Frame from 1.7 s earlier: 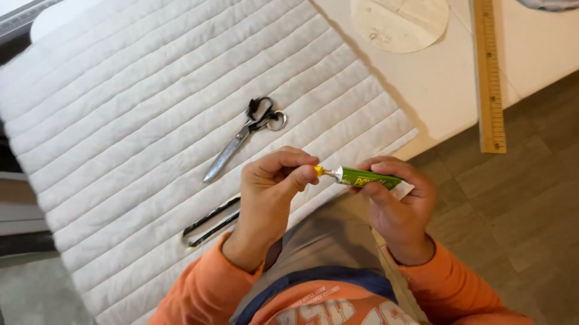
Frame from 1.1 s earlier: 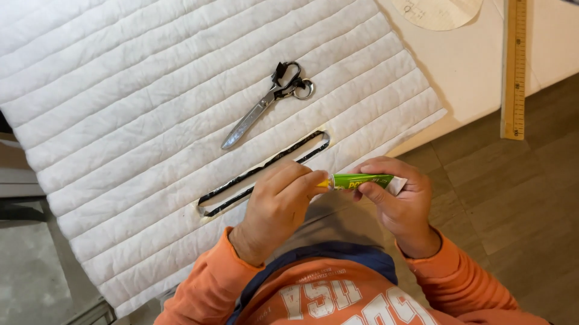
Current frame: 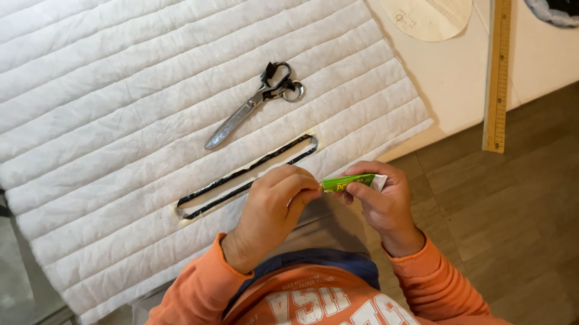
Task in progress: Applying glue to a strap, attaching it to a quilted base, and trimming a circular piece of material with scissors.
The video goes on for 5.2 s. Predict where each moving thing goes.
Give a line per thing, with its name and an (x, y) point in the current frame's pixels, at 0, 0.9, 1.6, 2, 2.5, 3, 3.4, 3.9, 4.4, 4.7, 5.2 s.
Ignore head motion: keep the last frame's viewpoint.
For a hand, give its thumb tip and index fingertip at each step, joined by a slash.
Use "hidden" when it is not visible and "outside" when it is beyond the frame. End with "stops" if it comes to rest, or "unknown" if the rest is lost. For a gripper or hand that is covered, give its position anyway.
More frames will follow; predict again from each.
green glue tube: (349, 183) hidden (442, 59) stops
left hand: (322, 186)/(317, 187) (222, 261)/(238, 252) (253, 245)/(259, 259) (262, 244)/(263, 254) (148, 255)/(157, 248) (167, 218)/(110, 195) (188, 220)/(108, 194) (188, 213)/(107, 191) (193, 225)/(100, 197) (171, 240)/(143, 216) (304, 234)/(283, 182)

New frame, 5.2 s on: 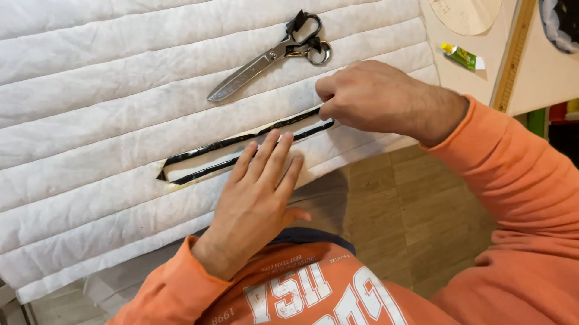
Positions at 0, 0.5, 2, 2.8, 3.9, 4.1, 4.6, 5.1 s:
left hand: (306, 216)/(296, 158) (338, 204)/(319, 129) (330, 200)/(324, 131) (353, 189)/(338, 118) (354, 182)/(331, 117) (353, 182)/(332, 119) (349, 182)/(334, 118) (351, 183)/(337, 120)
right hand: (337, 111)/(343, 111) (331, 109)/(336, 113) (362, 109)/(361, 109) (340, 111)/(342, 115) (334, 105)/(356, 101) (343, 104)/(352, 104) (334, 109)/(348, 105) (344, 106)/(349, 103)

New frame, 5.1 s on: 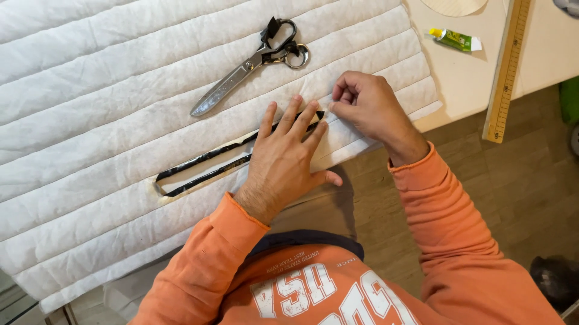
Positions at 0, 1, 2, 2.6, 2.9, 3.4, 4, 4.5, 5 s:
left hand: (343, 183)/(323, 121) (345, 181)/(316, 120) (355, 181)/(322, 125) (349, 183)/(324, 118) (348, 184)/(326, 119) (347, 182)/(327, 116) (203, 227)/(183, 208) (152, 197)/(66, 188) (170, 201)/(62, 181)
right hand: (331, 106)/(335, 103) (336, 104)/(335, 107) (322, 105)/(336, 115) (328, 110)/(328, 115) (345, 112)/(329, 111) (346, 115)/(327, 108) (337, 104)/(342, 105) (142, 187)/(155, 186) (118, 192)/(142, 190)

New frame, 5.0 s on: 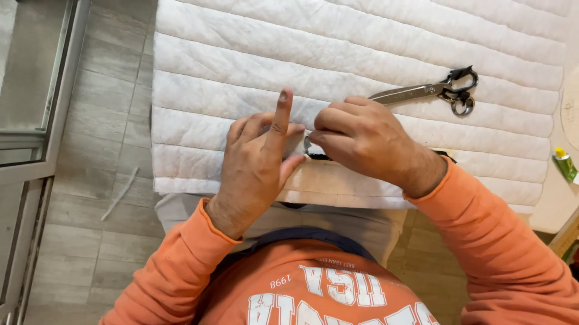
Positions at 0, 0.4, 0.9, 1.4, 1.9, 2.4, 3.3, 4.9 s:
left hand: (305, 157)/(285, 94) (301, 154)/(283, 94) (292, 151)/(283, 92) (314, 164)/(287, 99) (343, 224)/(336, 152) (329, 222)/(330, 139) (222, 199)/(239, 188) (487, 225)/(484, 126)
right hand: (309, 129)/(326, 139) (306, 128)/(319, 142) (305, 138)/(312, 127) (392, 165)/(397, 169) (412, 219)/(459, 164) (472, 232)/(490, 168) (494, 236)/(461, 233) (478, 167)/(471, 90)

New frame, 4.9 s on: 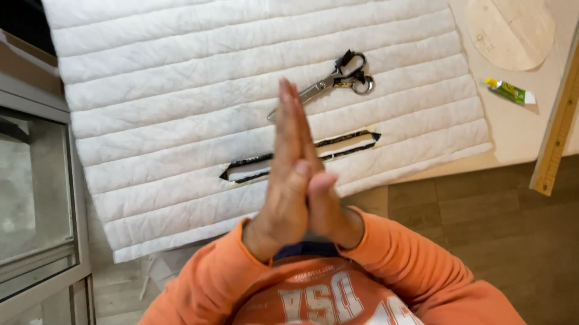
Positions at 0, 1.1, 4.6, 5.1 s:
left hand: (327, 197)/(306, 113) (162, 236)/(182, 228) unknown
right hand: (307, 150)/(292, 87) (418, 153)/(416, 109) outside outside

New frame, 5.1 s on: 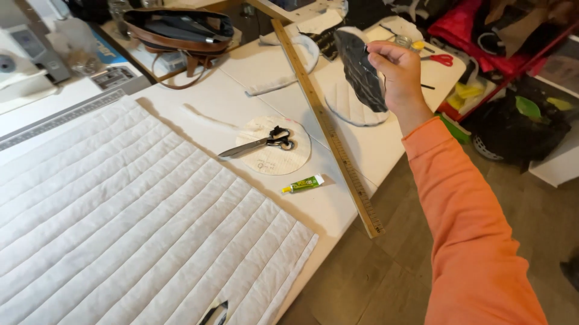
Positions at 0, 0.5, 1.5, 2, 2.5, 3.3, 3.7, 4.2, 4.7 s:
black quilted fabric circle: (361, 70) (222, 214) outside outside outside outside outside outside outside
right hand: (370, 56)/(369, 48) (258, 155)/(250, 142) (121, 299)/(125, 298) (132, 298)/(136, 294) outside/(144, 323) (170, 295)/(153, 276) (157, 309)/(160, 301) (165, 296)/(144, 284) outside

